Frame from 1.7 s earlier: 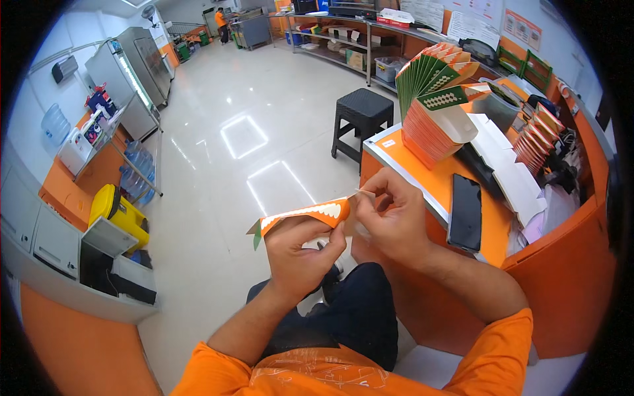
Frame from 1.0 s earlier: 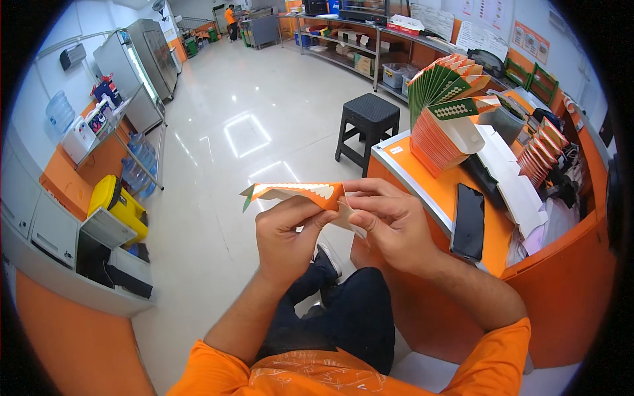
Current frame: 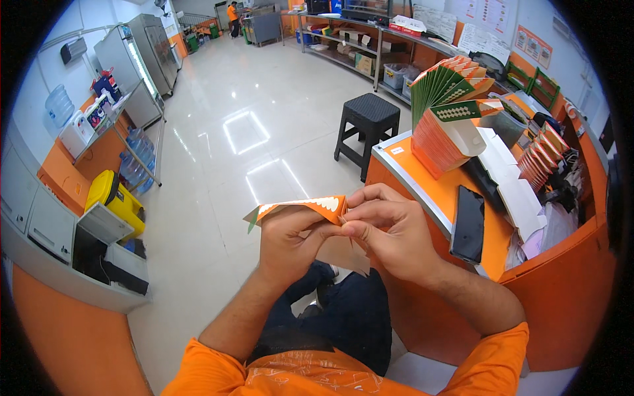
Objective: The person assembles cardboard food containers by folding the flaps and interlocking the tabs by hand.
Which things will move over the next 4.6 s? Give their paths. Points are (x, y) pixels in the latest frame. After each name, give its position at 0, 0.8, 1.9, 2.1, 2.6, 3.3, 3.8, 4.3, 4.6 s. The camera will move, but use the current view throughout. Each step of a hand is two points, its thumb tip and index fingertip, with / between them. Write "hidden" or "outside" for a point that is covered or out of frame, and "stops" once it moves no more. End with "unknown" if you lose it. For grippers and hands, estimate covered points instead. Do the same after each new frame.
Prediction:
orange, green and yellow cardboard food container: (322, 210) (333, 235) (346, 247) (346, 223) (355, 212) (349, 261) (342, 242) (345, 248) (345, 254)
left hand: (333, 224)/(334, 213) (282, 220)/(243, 177) (325, 224)/(324, 218) (331, 220)/(330, 213) (335, 223)/(334, 216) (326, 231)/(324, 226) (335, 231)/(333, 227) (337, 232)/(336, 225) (338, 235)/(339, 229)
right hand: (348, 229)/(344, 221) (362, 194)/(365, 168) (353, 217)/(351, 212) (352, 220)/(354, 217) (349, 221)/(347, 219) (346, 217)/(347, 212) (344, 222)/(342, 220) (349, 224)/(347, 222) (352, 224)/(345, 222)

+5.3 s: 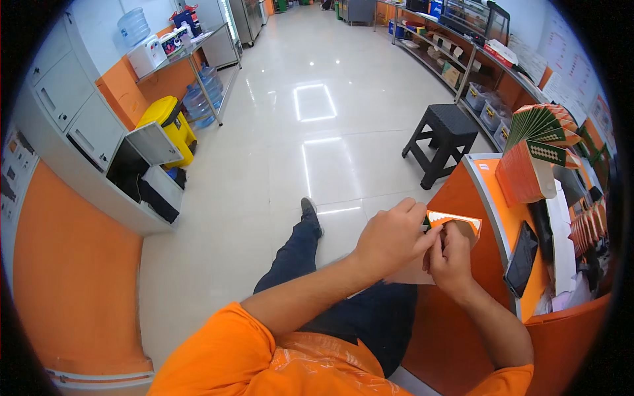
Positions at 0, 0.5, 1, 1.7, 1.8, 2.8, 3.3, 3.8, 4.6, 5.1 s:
orange, green and yellow cardboard food container: (436, 226) (415, 283) (411, 280) (394, 236) (398, 246) (387, 204) (381, 185) (407, 192) (391, 196) (377, 193)
left hand: (435, 230)/(415, 224) (435, 228)/(420, 221) (434, 230)/(424, 224) (374, 192)/(370, 190) (376, 194)/(372, 191) (335, 137)/(325, 131) (413, 227)/(404, 201) (378, 183)/(388, 180) (409, 217)/(410, 205) (410, 248)/(405, 208)
right hand: (431, 233)/(432, 235) (435, 230)/(429, 230) (436, 229)/(428, 236) (412, 229)/(417, 211) (416, 226)/(420, 211) (430, 225)/(427, 210) (435, 230)/(428, 205) (429, 242)/(423, 230) (419, 239)/(435, 220) (417, 237)/(422, 223)

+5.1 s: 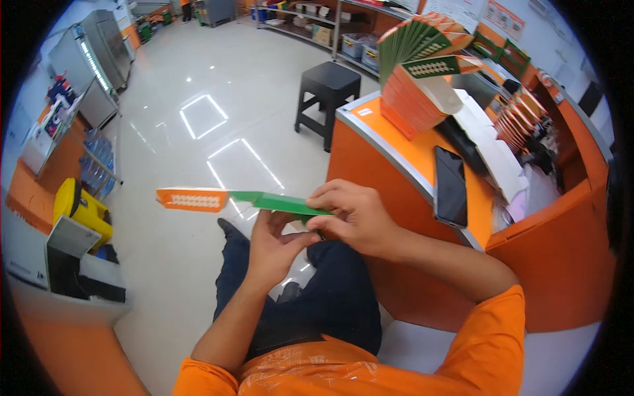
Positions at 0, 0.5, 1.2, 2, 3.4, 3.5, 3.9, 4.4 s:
orange, green and yellow cardboard food container: (253, 200) (260, 194) (260, 173) (249, 177) (282, 208) (285, 214) (309, 220) (302, 221)
left hand: (316, 235)/(293, 198) (311, 224)/(306, 211) (311, 224)/(308, 206) (319, 224)/(314, 210) (312, 271)/(322, 250) (303, 259)/(313, 247) (298, 244)/(299, 237) (310, 250)/(307, 237)
right hand: (313, 226)/(313, 207) (315, 225)/(317, 217) (321, 212)/(317, 210) (322, 218)/(318, 216) (346, 182)/(352, 182) (343, 183)/(347, 183) (320, 221)/(315, 203) (316, 243)/(314, 234)

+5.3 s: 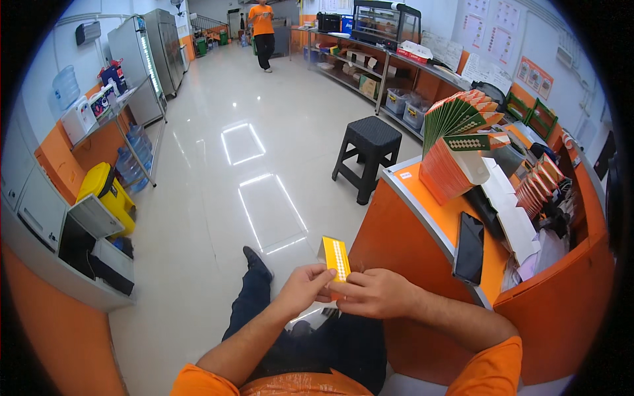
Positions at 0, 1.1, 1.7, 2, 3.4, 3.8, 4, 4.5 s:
orange, green and yellow cardboard food container: (336, 265) (310, 238) (311, 243) (313, 244) (321, 246) (318, 243) (316, 257) (339, 263)
left hand: (332, 271)/(339, 275) (333, 265)/(327, 244) (337, 273)/(335, 259) (338, 275)/(337, 260) (336, 279)/(339, 266) (331, 273)/(334, 265) (338, 275)/(340, 266) (361, 329)/(377, 296)
right hand: (350, 303)/(347, 302) (355, 266)/(355, 255) (350, 274)/(351, 264) (348, 278)/(351, 268) (345, 283)/(346, 272) (346, 280)/(348, 272) (346, 281)/(349, 273) (372, 238)/(378, 236)

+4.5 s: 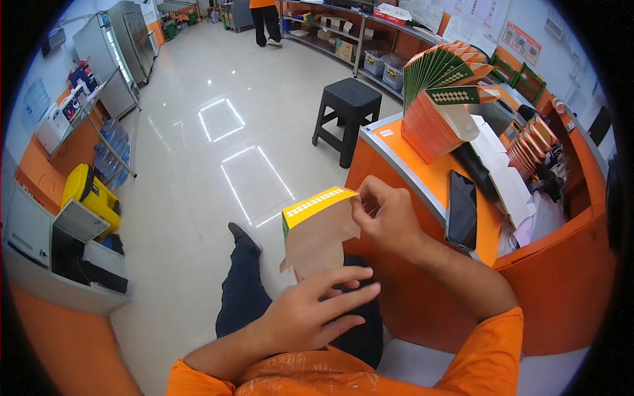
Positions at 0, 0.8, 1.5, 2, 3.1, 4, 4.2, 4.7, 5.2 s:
orange, green and yellow cardboard food container: (319, 233) (303, 225) (321, 265) (323, 281) (306, 207) (331, 236) (336, 245) (318, 229) (304, 212)
left hand: (348, 306)/(361, 270) (264, 212)/(252, 189) (303, 239)/(307, 232) (309, 251)/(310, 246) (299, 236)/(297, 222) (308, 261)/(304, 243) (319, 266)/(315, 249) (313, 229)/(319, 217) (297, 213)/(311, 213)
right hand: (353, 203)/(360, 200) (342, 213)/(345, 199) (334, 256)/(323, 250) (330, 263)/(327, 253) (334, 259)/(322, 252) (351, 220)/(344, 210) (356, 229)/(345, 220) (335, 253)/(325, 227) (345, 242)/(337, 233)

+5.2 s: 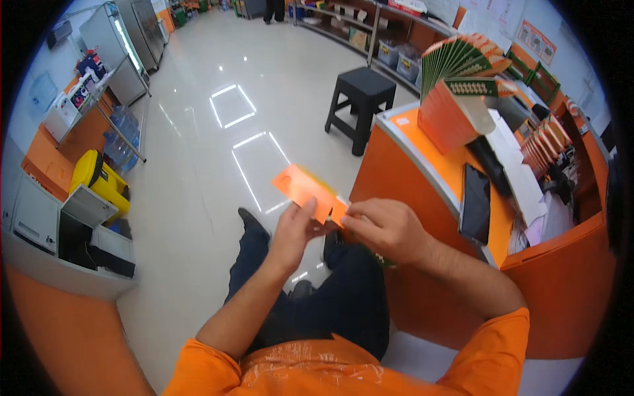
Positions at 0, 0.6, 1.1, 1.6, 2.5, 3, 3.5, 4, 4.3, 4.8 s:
orange, green and yellow cardboard food container: (319, 198) (330, 217) (324, 206) (323, 212) (323, 221) (323, 233) (359, 217) (364, 230) (339, 200) (334, 194)
left hand: (312, 198)/(326, 199) (321, 213)/(337, 222) (344, 230)/(344, 222) (342, 229)/(339, 213) (340, 228)/(339, 213) (342, 226)/(340, 213) (315, 250)/(336, 225) (297, 247)/(308, 234) (306, 236)/(305, 231) (337, 233)/(337, 228)
right hand: (360, 230)/(352, 220) (351, 232)/(351, 222) (350, 225)/(347, 207) (352, 217)/(348, 210) (348, 225)/(344, 226) (348, 233)/(344, 227) (372, 196)/(381, 200) (365, 209)/(378, 209) (372, 180)/(359, 183) (351, 234)/(344, 205)

